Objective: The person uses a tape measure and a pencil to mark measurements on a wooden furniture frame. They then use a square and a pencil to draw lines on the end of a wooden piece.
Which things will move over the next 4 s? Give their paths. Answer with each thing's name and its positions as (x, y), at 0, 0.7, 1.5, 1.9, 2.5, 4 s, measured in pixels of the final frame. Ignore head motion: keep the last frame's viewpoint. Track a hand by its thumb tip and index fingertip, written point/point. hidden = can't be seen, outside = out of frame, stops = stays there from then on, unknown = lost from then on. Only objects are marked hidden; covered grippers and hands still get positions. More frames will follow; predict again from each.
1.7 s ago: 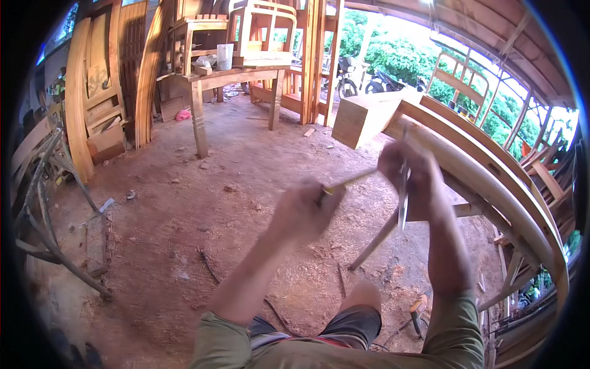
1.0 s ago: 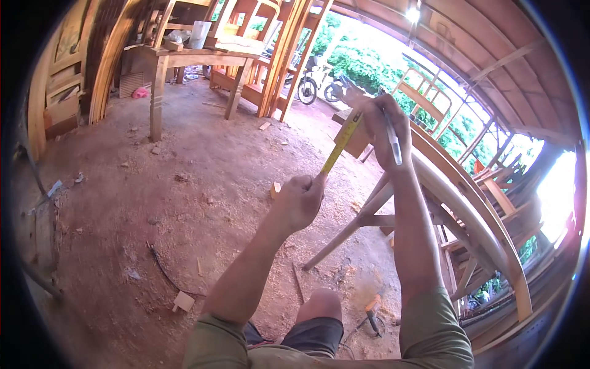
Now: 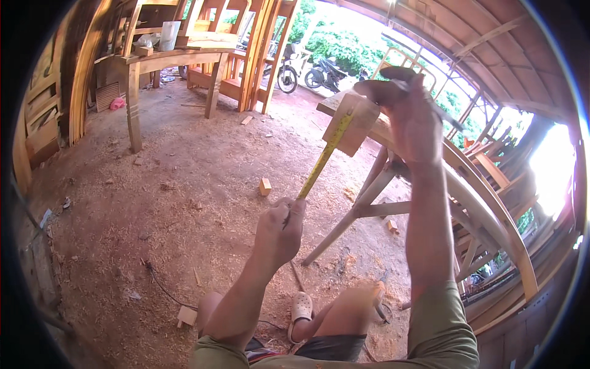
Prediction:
left hand: (298, 200)/(297, 221) (296, 206)/(295, 225) (295, 214)/(295, 231) stops
right hand: (423, 73)/(378, 69) (378, 102)/(368, 91) (376, 125)/(373, 121) (371, 127)/(372, 119) (362, 124)/(367, 116) (367, 119)/(373, 115)

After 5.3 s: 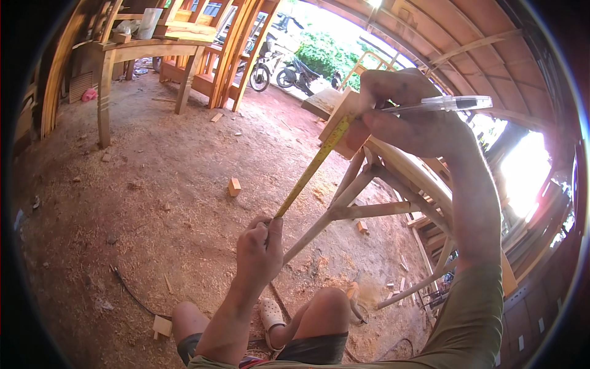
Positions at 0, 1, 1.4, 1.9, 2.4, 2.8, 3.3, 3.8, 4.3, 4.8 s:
yellow tape measure: (301, 183) (300, 189) (301, 190) (297, 195) stops
clear ballpoint pen: (433, 105) (452, 132) (446, 139) (419, 151) (416, 147) (413, 146) (414, 144) stops
right hand: (369, 116)/(378, 114) (392, 99)/(381, 82) (384, 122)/(382, 111) (361, 149)/(362, 136) (355, 140)/(355, 134) (355, 143)/(353, 136) (362, 147)/(368, 137) stops

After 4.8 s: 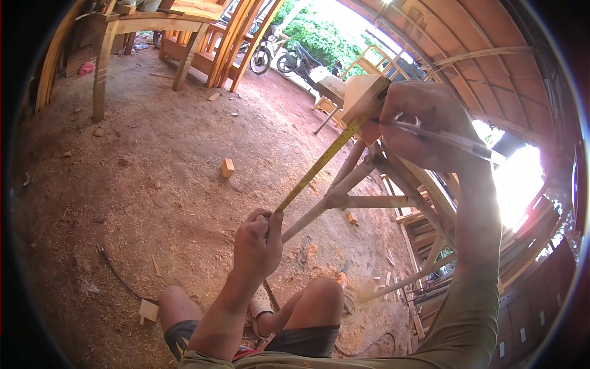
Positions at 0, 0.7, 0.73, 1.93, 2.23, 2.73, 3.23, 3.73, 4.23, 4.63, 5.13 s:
yellow tape measure: (304, 181) (303, 180) (304, 181) (263, 190) (212, 148) (317, 88) (396, 59) (384, 127) (388, 121) stops
clear ballpoint pen: (441, 137) (442, 136) (442, 136) (431, 149) (423, 163) (424, 166) (442, 190) (437, 212) (426, 211) (434, 219) (432, 213)
left hand: (279, 214)/(274, 234) (278, 214)/(274, 233) (278, 214)/(274, 233) (246, 217)/(250, 232) (209, 172)/(218, 183) (167, 69)/(168, 108) (371, 71)/(365, 75) (375, 136)/(368, 131) (381, 140)/(367, 138) (376, 132)/(363, 139) (377, 129)/(365, 137)
right hand: (385, 136)/(391, 125) (385, 138)/(391, 124) (385, 138)/(391, 124) (427, 135)/(426, 143) (425, 145)/(426, 149) (417, 157)/(424, 155) (440, 176)/(433, 173) (442, 205)/(441, 208) (431, 214)/(434, 209) (434, 217)/(441, 210) (432, 214)/(433, 208)

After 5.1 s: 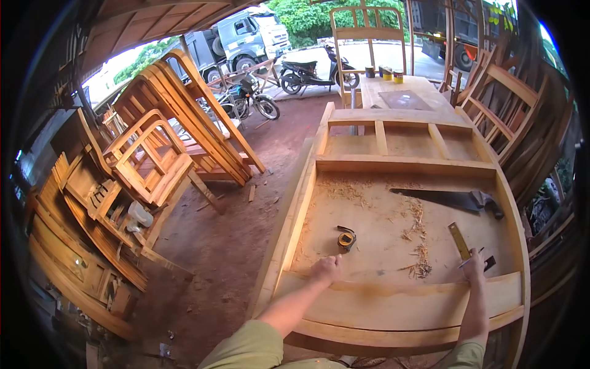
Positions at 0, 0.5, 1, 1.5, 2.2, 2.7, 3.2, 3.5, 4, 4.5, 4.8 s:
clear ballpoint pen: (468, 260) (405, 323) outside outside outside outside outside outside (229, 364) (229, 356) (237, 366)
try square with yellow blade and black handle: (464, 249) (402, 314) outside outside outside outside outside outside outside outside outside
left hand: (340, 254)/(334, 264) (326, 284)/(331, 280) outside/(300, 363) (253, 354)/(255, 359) outside/(287, 366) outside outside outside outside outside outside
right hand: (467, 262)/(471, 251) (400, 315)/(409, 304) outside outside outside outside outside outside (234, 361)/(236, 359) (232, 353)/(239, 352) (247, 368)/(252, 364)

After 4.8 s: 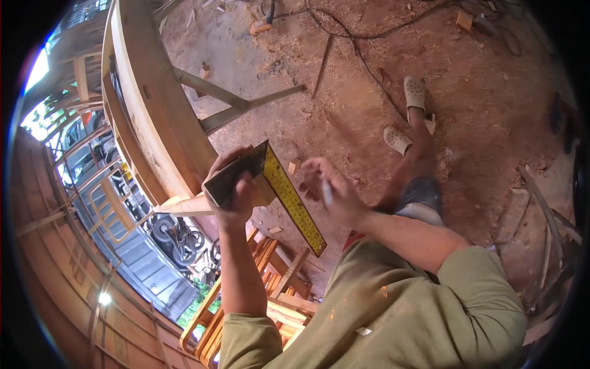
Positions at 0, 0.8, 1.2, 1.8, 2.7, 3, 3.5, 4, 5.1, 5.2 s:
clear ballpoint pen: (326, 191) (335, 203) (323, 216) (319, 211) (317, 198) (324, 191) (336, 206) (319, 191) (308, 164) (308, 164)
try square with yellow blade and black handle: (281, 184) (279, 180) (274, 172) (273, 170) (269, 163) (272, 168) (277, 181) (269, 164) (281, 176) (282, 172)
right hand: (312, 174)/(305, 169) (313, 201)/(306, 183) (297, 211)/(292, 195) (292, 208)/(290, 193) (285, 191)/(284, 182) (293, 185)/(290, 184) (308, 203)/(303, 192) (288, 183)/(282, 176) (287, 180)/(279, 175) (287, 179)/(277, 176)

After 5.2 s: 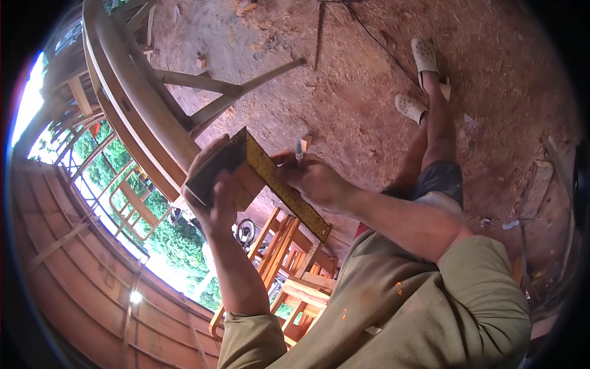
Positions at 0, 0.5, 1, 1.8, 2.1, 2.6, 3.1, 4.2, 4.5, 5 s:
clear ballpoint pen: (299, 152) (299, 151) (299, 153) (300, 152) (337, 142) (312, 187) (310, 190) (314, 193) stops
try square with yellow blade and black handle: (265, 168) (264, 171) (263, 171) (263, 171) (264, 172) (255, 161) (255, 161) (257, 162) stops
right hand: (275, 173)/(265, 170) (275, 175)/(262, 174) (274, 178)/(264, 173) (275, 171)/(265, 175) (313, 132)/(301, 148) (276, 187)/(269, 171) (273, 187)/(268, 176) (278, 187)/(276, 179) (281, 191)/(284, 186) (281, 190)/(276, 179)

